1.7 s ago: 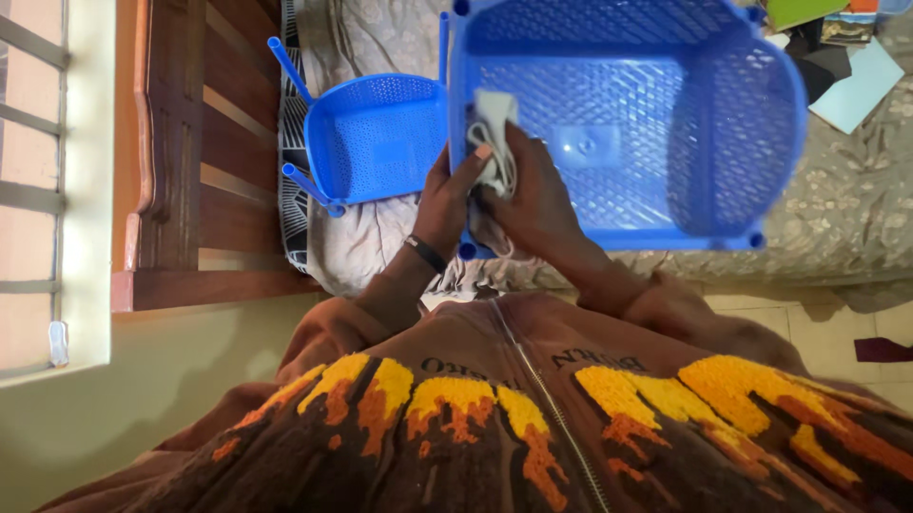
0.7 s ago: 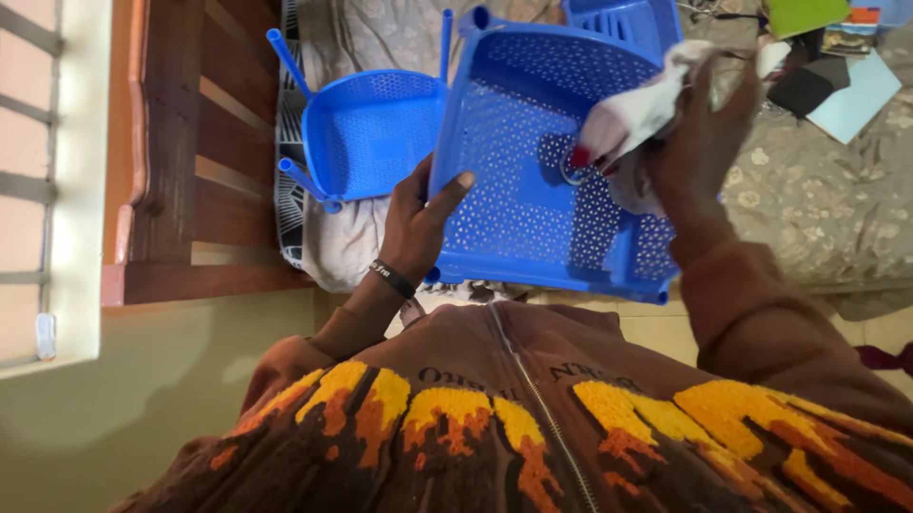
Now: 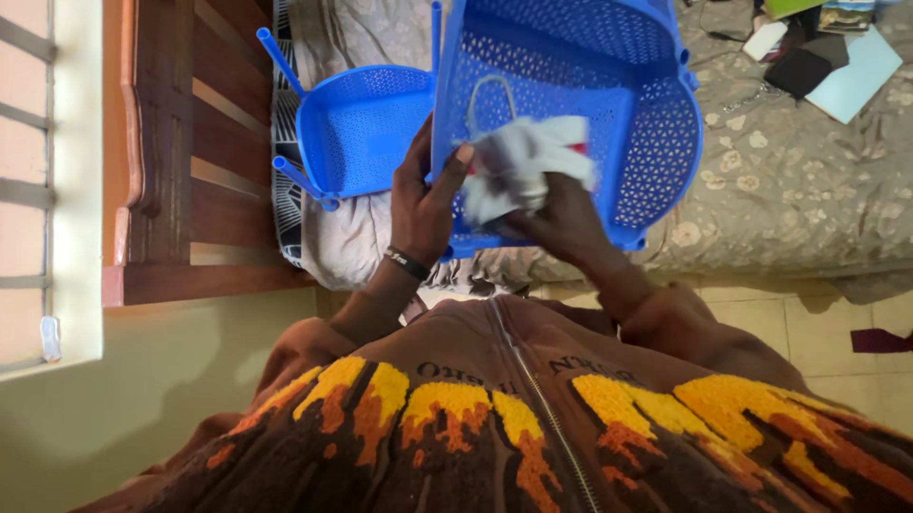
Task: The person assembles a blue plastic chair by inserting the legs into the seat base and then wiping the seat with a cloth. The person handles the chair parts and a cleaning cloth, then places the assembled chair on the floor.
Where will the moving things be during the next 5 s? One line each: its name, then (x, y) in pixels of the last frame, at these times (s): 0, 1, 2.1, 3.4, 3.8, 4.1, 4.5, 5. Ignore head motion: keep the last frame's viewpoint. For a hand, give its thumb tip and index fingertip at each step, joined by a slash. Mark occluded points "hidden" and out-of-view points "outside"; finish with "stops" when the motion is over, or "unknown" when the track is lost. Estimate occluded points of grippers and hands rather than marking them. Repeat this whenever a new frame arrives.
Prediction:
blue perforated plastic basket: (564, 121) (493, 126) (451, 180) (319, 56) (325, 18) (353, 31) (355, 39) (349, 48)
white cloth with red trim: (525, 168) (572, 245) (598, 189) stops
left hand: (464, 152)/(449, 108) (407, 157)/(374, 119) (330, 188)/(335, 179) (195, 128)/(217, 96) (204, 83)/(232, 66) (267, 105)/(264, 84) (278, 112)/(263, 85) (269, 114)/(258, 92)
right hand: (510, 215)/(525, 174) (583, 253)/(576, 244) (581, 147)/(569, 149) (448, 84)/(448, 71) (451, 39)/(447, 27) (473, 65)/(475, 57) (482, 84)/(479, 65) (464, 84)/(460, 65)

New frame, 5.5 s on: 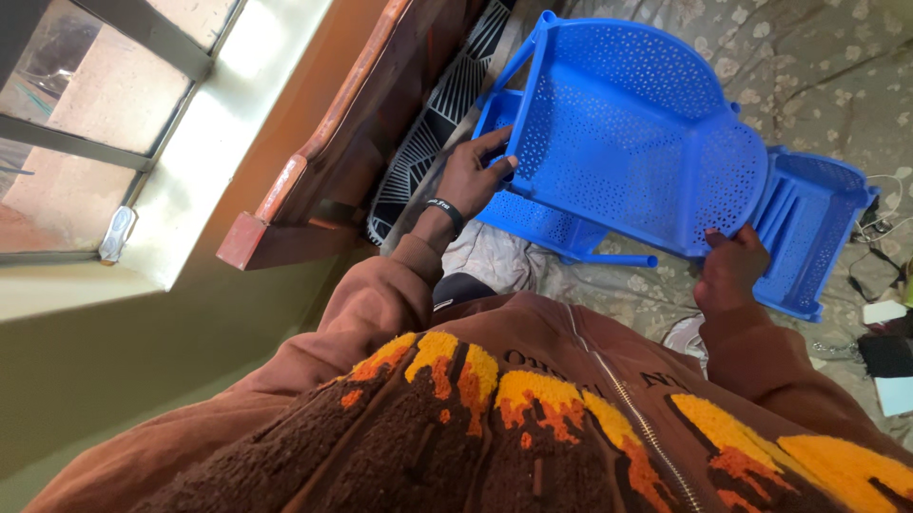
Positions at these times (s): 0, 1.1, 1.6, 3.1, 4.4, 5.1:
blue perforated plastic basket: (635, 140) (615, 151) (616, 163) (667, 161) (632, 187) (631, 178)
blue plastic basket with legs: (535, 217) (535, 217) (535, 217) (560, 239) (522, 235) (515, 225)
left hand: (517, 160)/(518, 125) (487, 170)/(501, 139) (486, 166)/(502, 141) (555, 197)/(544, 188) (570, 260)/(565, 271) (561, 247)/(558, 238)
right hand: (705, 232)/(716, 214) (688, 237)/(693, 227) (680, 244)/(683, 231) (724, 273)/(734, 261) (578, 175)/(582, 208) (592, 186)/(592, 197)

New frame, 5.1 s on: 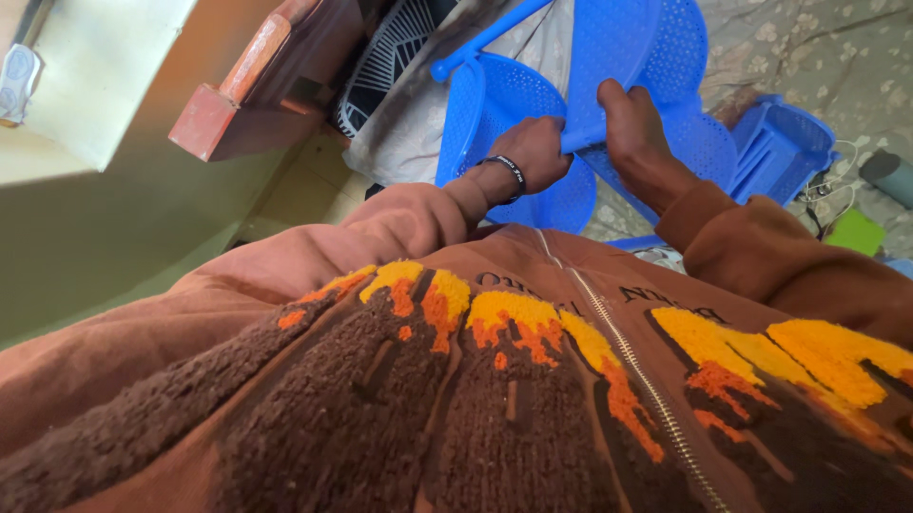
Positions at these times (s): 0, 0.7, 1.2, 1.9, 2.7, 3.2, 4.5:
blue perforated plastic basket: (649, 86) (664, 91) (696, 75) (626, 84) (627, 93) (627, 102) (644, 111)
blue plastic basket with legs: (511, 135) (511, 123) (490, 103) (461, 119) (468, 112) (471, 109) (493, 95)
left hand: (563, 155)/(559, 146) (577, 183)/(562, 156) (586, 199)/(545, 216) (545, 216)/(524, 224) (536, 196)/(519, 186) (560, 203)/(527, 205) (533, 190)/(534, 201)
right hand: (608, 88)/(602, 106) (645, 81)/(637, 99) (684, 50)/(669, 66) (631, 115)/(619, 126) (617, 94)/(604, 105) (631, 92)/(621, 108) (627, 99)/(604, 114)

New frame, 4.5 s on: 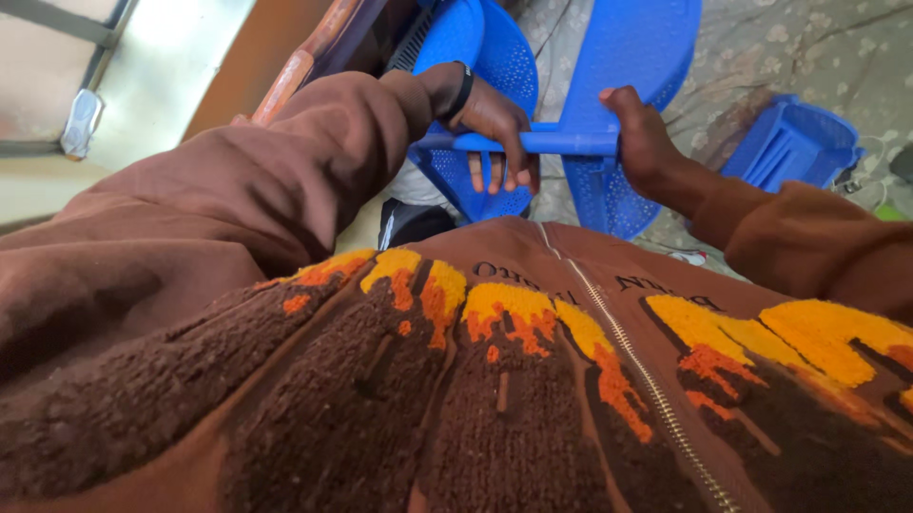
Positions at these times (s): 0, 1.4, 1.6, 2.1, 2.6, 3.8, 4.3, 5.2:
blue perforated plastic basket: (628, 100) (622, 112) (621, 106) (627, 102) (613, 111) (612, 121) (614, 105) (621, 109)
blue plastic basket with legs: (478, 93) (470, 95) (467, 90) (478, 104) (470, 126) (463, 122) (467, 109) (477, 106)
left hand: (525, 181)/(528, 193) (532, 177)/(523, 172) (538, 181)/(530, 175) (550, 221)/(558, 229) (556, 219)/(556, 217) (559, 218)/(542, 209) (563, 225)/(542, 222) (552, 195)/(556, 192)
right hand: (610, 89)/(590, 106) (609, 130)/(600, 131) (608, 131)/(597, 134) (619, 105)/(608, 106) (614, 113)/(605, 126) (737, 51)/(705, 58) (642, 74)/(615, 65) (616, 125)/(608, 128)

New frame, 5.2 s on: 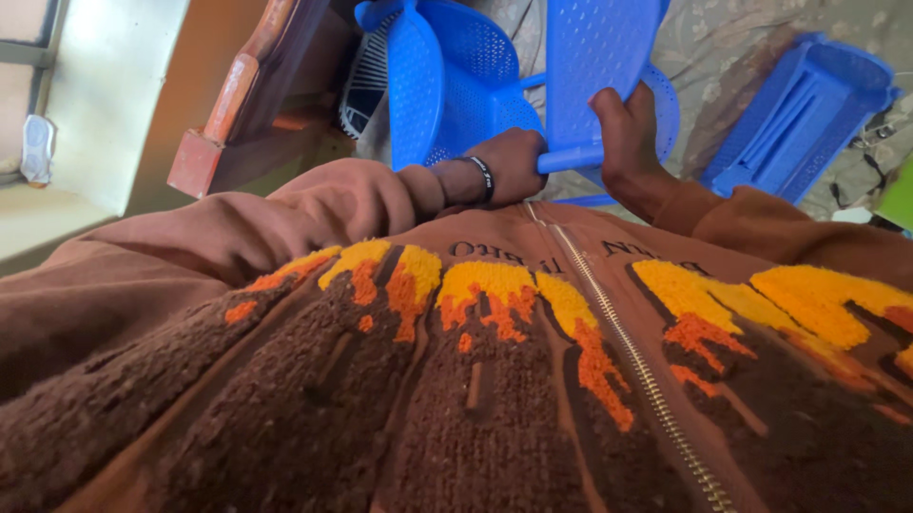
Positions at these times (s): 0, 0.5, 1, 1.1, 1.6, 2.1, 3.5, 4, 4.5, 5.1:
blue perforated plastic basket: (602, 78) (594, 55) (615, 37) (618, 44) (592, 75) (583, 106) (565, 131) (568, 141) (571, 144) (563, 151)
blue plastic basket with legs: (454, 88) (456, 106) (461, 88) (462, 94) (427, 80) (459, 92) (435, 148) (436, 152) (426, 137) (431, 147)
left hand: (539, 175)/(543, 171) (539, 181)/(544, 177) (560, 183)/(560, 175) (561, 186)/(563, 178) (562, 215)/(545, 196) (548, 27)/outside (505, 57)/(511, 37) (508, 83)/(511, 60) (487, 127)/(483, 129) (484, 96)/(494, 88)
right hand: (598, 96)/(590, 100) (589, 101)/(577, 90) (627, 69)/(621, 58) (638, 50)/(624, 56) (600, 105)/(595, 104) (599, 106)/(584, 125) outside/(570, 34) outside/(573, 37) outside/(588, 64) outside/(578, 56)

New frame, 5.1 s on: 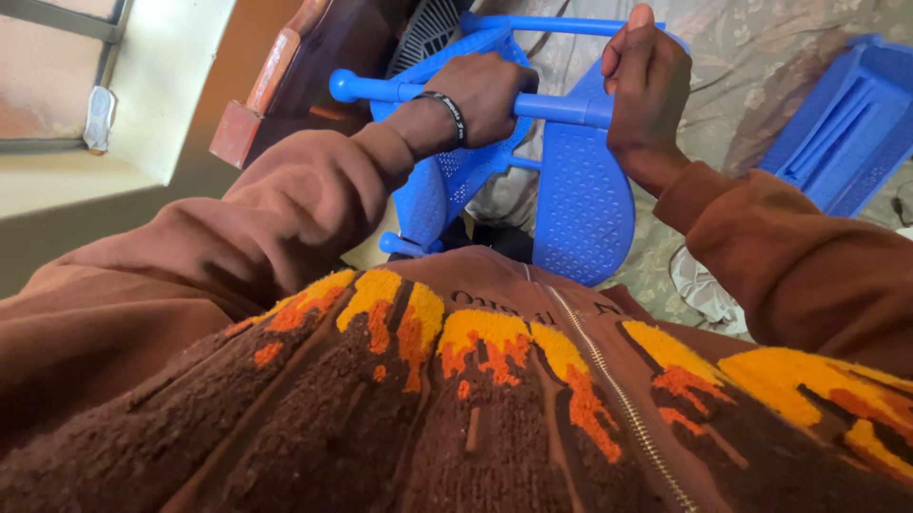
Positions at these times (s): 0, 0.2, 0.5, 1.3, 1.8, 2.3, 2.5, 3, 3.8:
blue perforated plastic basket: (588, 178) (584, 175) (590, 174) (655, 185) (650, 172) (646, 164) (649, 174) (619, 166) (610, 165)
blue plastic basket with legs: (449, 160) (442, 157) (449, 157) (478, 133) (471, 139) (466, 141) (466, 145) (446, 153) (449, 156)
left hand: (509, 111)/(520, 101) (514, 98)/(521, 83) (514, 108)/(522, 90) (420, 41)/(412, 46) (444, 39)/(438, 58) (420, 36)/(418, 63) (416, 43)/(414, 62) (517, 121)/(513, 79) (529, 119)/(527, 118)
right hand: (646, 11)/(613, 77) (649, 8)/(618, 71) (640, 9)/(613, 64) (575, 99)/(572, 64) (521, 114)/(540, 106) (501, 118)/(526, 112) (534, 103)/(544, 99) (646, 45)/(630, 102) (634, 34)/(627, 93)

